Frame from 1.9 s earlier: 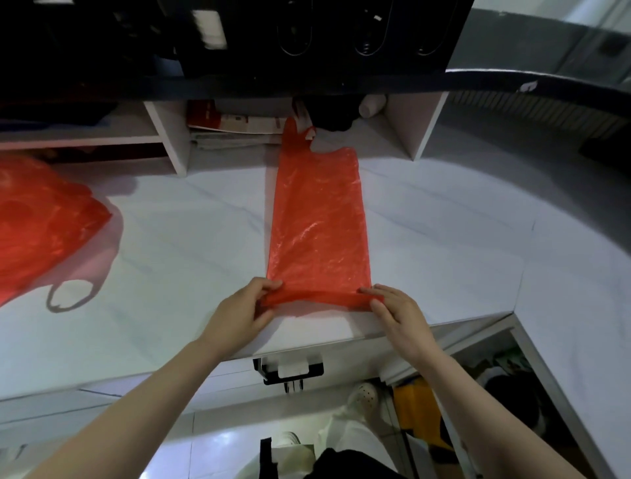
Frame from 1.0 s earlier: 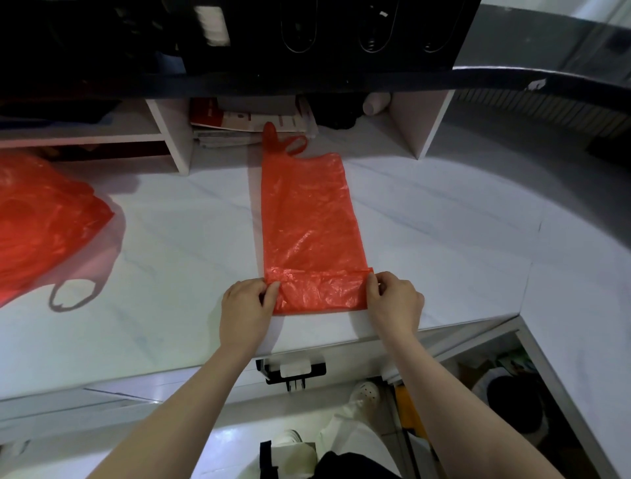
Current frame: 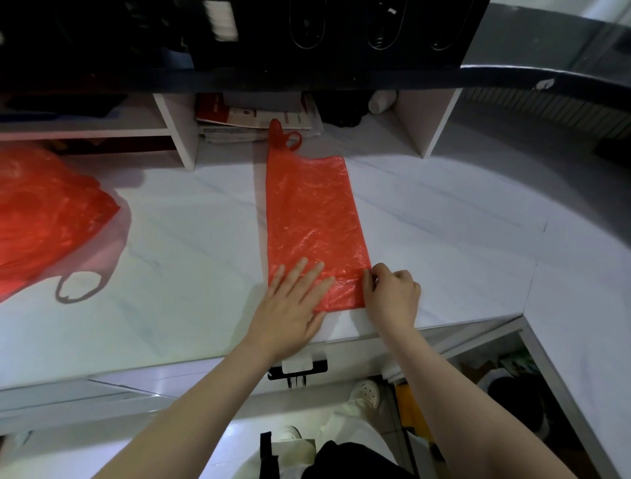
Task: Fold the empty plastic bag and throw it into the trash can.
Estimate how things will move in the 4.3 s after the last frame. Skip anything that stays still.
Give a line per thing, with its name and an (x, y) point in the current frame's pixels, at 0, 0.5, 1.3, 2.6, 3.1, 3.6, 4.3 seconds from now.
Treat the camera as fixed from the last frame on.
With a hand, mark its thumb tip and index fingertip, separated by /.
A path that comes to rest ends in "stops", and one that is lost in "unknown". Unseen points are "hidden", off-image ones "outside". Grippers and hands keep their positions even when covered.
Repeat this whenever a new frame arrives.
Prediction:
red plastic bag: (314, 231) (313, 231) (316, 235) (304, 241) (300, 240) (298, 242) (303, 243)
left hand: (323, 309)/(327, 278) (327, 307)/(322, 267) (323, 323)/(309, 271) (269, 302)/(263, 298) (265, 302)/(253, 276) (253, 311)/(262, 281) (302, 338)/(293, 288)
right hand: (370, 269)/(372, 282) (375, 273)/(375, 271) (338, 330)/(343, 271) (369, 288)/(364, 290) (358, 290)/(359, 274) (351, 291)/(344, 282) (309, 332)/(311, 282)

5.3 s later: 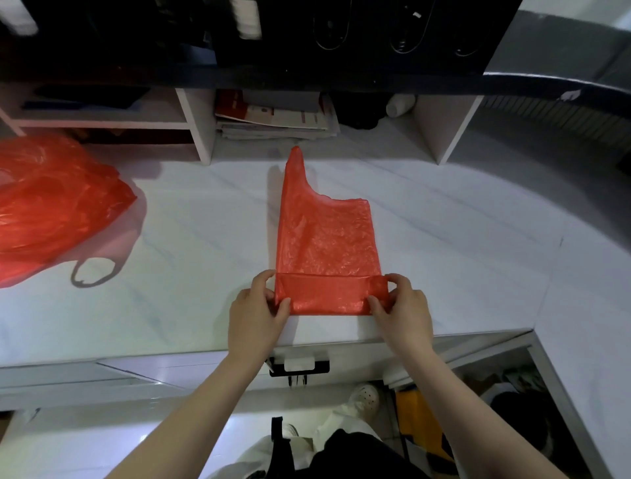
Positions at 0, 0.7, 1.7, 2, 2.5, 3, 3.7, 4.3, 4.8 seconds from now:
red plastic bag: (327, 252) (329, 253) (345, 264) (346, 264) (348, 296) (343, 287) (345, 291) (344, 298) (333, 290)
left hand: (288, 299)/(275, 272) (327, 326)/(325, 282) (302, 299)/(296, 274) (309, 320)/(327, 288) (325, 350)/(322, 314) (307, 300)/(296, 268) (337, 343)/(334, 290) (301, 303)/(297, 275) (323, 319)/(321, 282)
right hand: (369, 294)/(384, 274) (340, 329)/(348, 279) (389, 300)/(412, 281) (368, 314)/(378, 277) (387, 352)/(377, 314) (395, 299)/(406, 274) (356, 342)/(365, 290) (387, 302)/(401, 278) (347, 325)/(349, 279)

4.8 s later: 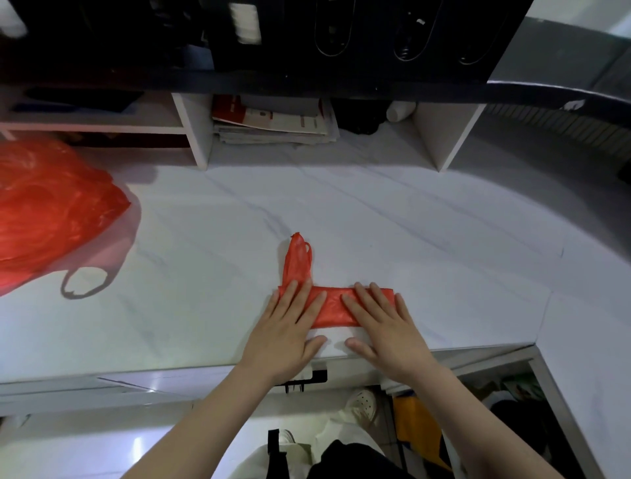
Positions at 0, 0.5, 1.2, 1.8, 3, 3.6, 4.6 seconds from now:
red plastic bag: (333, 305) (334, 321) (341, 295) (343, 280) (360, 245) stops
red plastic bag: (49, 209) (49, 209) (49, 209) (49, 209) (49, 209) (86, 202) (97, 222)
left hand: (322, 332)/(320, 293) (318, 348)/(317, 310) (296, 294)/(287, 262) (335, 299)/(327, 259) (46, 308)/(21, 277) outside outside
right hand: (346, 339)/(348, 291) (352, 359)/(351, 310) (387, 295)/(401, 274) (359, 294)/(353, 266) (141, 268)/(127, 250) outside outside

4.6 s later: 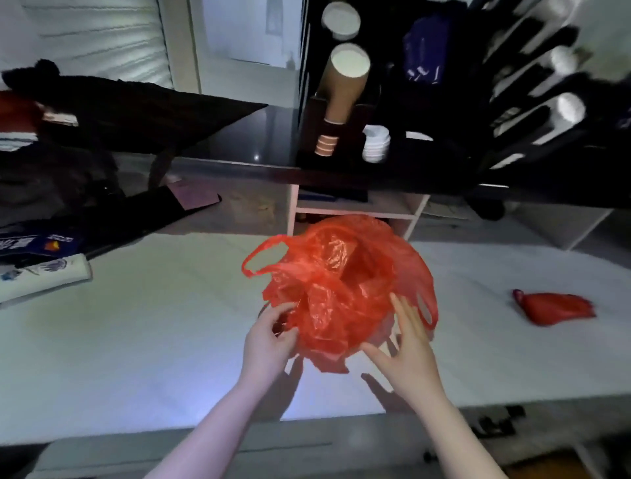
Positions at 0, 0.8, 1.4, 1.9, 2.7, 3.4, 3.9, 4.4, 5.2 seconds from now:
red plastic bag: (342, 283) (404, 293) (392, 309) (404, 303) (442, 316) (405, 305) (416, 311) (426, 313) (427, 301)
left hand: (293, 330)/(299, 304) (383, 336)/(347, 295) (336, 338)/(338, 321) (316, 376)/(311, 346) (378, 292)/(374, 273) (371, 239)/(378, 238) (371, 261)/(374, 264) (315, 249)/(326, 251) (352, 219)/(366, 215)
right hand: (359, 341)/(390, 291) (491, 342)/(498, 341) (584, 343)/(577, 338) (584, 342)/(585, 331) (521, 293)/(514, 285) (464, 265)/(467, 278) (477, 269)/(476, 275) (531, 255)/(526, 253) (414, 248)/(409, 232)

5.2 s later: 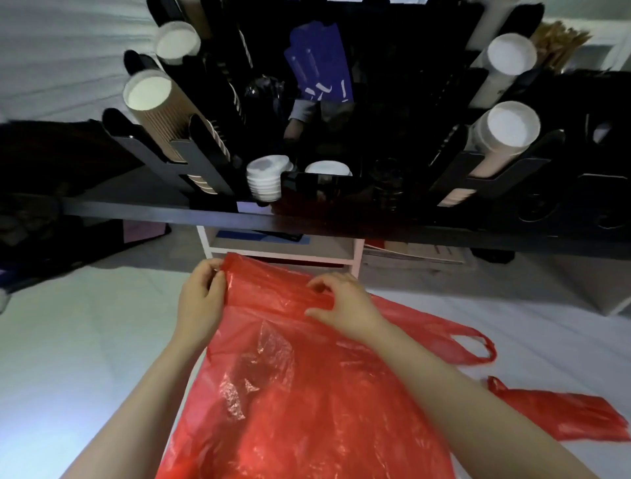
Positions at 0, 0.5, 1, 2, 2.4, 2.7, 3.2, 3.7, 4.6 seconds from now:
red plastic bag: (311, 385) (285, 390) (277, 391) (288, 394) (289, 395) (292, 397) (295, 399) (309, 402) (290, 401)
left hand: (219, 272)/(232, 268) (200, 257)/(204, 278) (192, 278)/(193, 297) (218, 320)/(216, 297) (231, 321)/(223, 298) (238, 322)/(227, 295) (256, 320)/(239, 296) (254, 319)/(241, 293) (233, 320)/(227, 291)
right hand: (305, 310)/(307, 287) (319, 350)/(325, 350) (395, 331)/(397, 338) (388, 317)/(396, 337) (393, 321)/(401, 331) (406, 318)/(409, 319) (273, 331)/(269, 305) (393, 324)/(410, 308) (371, 424)/(388, 391)

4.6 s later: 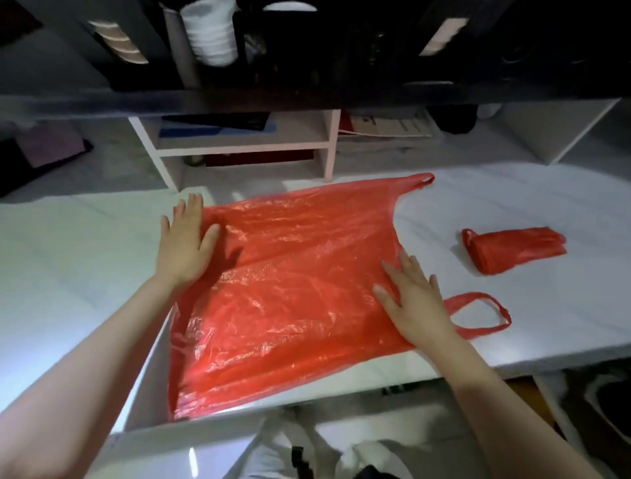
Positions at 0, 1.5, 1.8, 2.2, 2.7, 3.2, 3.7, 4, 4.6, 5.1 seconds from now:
red plastic bag: (294, 286) (312, 303) (310, 293) (313, 286) (301, 287) (309, 287) (313, 291) (315, 292) (315, 297) (315, 286)
left hand: (214, 224)/(195, 196) (162, 381)/(168, 364) (153, 390)/(185, 351) (170, 370)/(199, 336) (170, 378)/(187, 333) (213, 351)/(192, 318) (230, 369)/(203, 318) (234, 365)/(218, 309) (262, 349)/(223, 292) (274, 319)/(237, 268)
right hand: (375, 284)/(383, 257) (461, 338)/(446, 333) (424, 354)/(415, 326) (444, 338)/(433, 338) (440, 338)/(442, 330) (516, 300)/(514, 304) (488, 340)/(500, 319) (457, 347)/(440, 324) (336, 322)/(332, 283) (342, 293)/(344, 256)

